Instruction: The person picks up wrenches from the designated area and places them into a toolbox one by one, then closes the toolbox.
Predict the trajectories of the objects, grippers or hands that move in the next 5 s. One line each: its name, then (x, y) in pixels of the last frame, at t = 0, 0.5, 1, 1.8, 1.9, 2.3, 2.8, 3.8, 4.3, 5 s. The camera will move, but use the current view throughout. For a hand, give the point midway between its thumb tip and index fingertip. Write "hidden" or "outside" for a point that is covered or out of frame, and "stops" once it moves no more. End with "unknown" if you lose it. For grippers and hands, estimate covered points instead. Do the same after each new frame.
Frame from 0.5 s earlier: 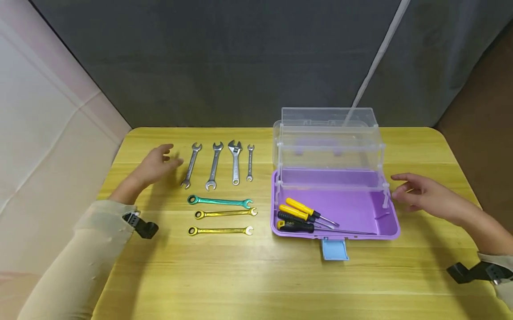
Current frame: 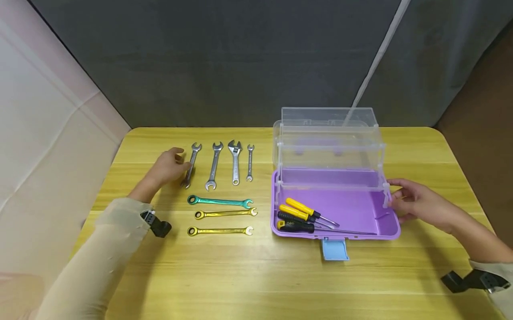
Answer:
silver open-end wrench: (192, 165) (191, 166) (192, 165) (191, 164) (190, 164) (190, 162) (186, 161) (182, 155) (184, 148) (196, 142)
left hand: (177, 157) (181, 160) (182, 163) (181, 171) (181, 171) (181, 168) (178, 162) (175, 158) (175, 152) (183, 147)

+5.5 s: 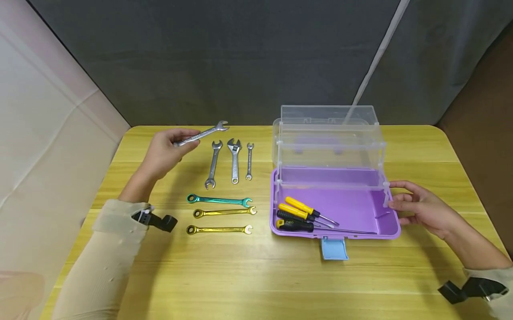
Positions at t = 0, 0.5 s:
silver open-end wrench: (201, 135) (209, 124)
left hand: (190, 138) (198, 129)

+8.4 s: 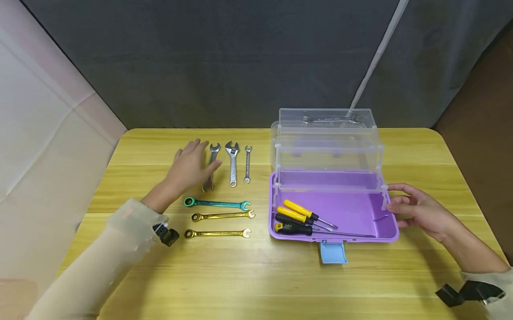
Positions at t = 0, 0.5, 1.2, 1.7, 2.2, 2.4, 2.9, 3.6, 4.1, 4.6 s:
larger silver open-end wrench: (212, 167) (212, 167) (207, 164) (205, 164) (203, 164) (201, 160) (201, 156) stops
left hand: (204, 153) (202, 170) (192, 177) (190, 182) (188, 179) (186, 178) (185, 169) (183, 161) stops

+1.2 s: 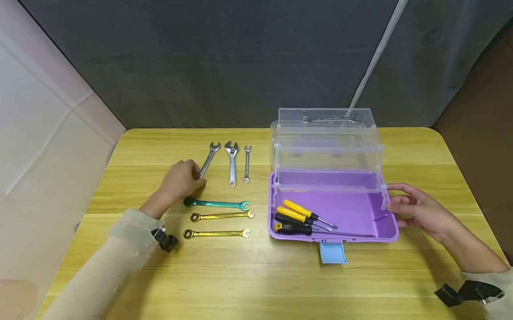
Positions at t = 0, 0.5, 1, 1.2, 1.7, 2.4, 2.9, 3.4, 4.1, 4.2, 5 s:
larger silver open-end wrench: (206, 164) (205, 164) (203, 164) (201, 160) (200, 156) (199, 154) (201, 154) (200, 153) (199, 152) (199, 151) (198, 146)
left hand: (192, 177) (190, 182) (187, 179) (185, 178) (184, 169) (183, 161) (184, 160) (185, 158) (182, 155) (182, 155) (180, 149)

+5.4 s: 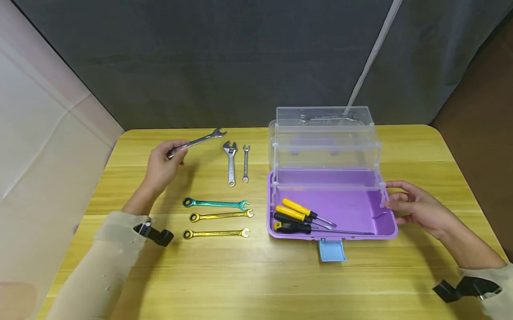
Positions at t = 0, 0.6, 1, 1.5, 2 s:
larger silver open-end wrench: (196, 142) (202, 137) (208, 130) (218, 123) (225, 117)
left hand: (178, 147) (183, 141) (189, 134) (198, 127) (204, 121)

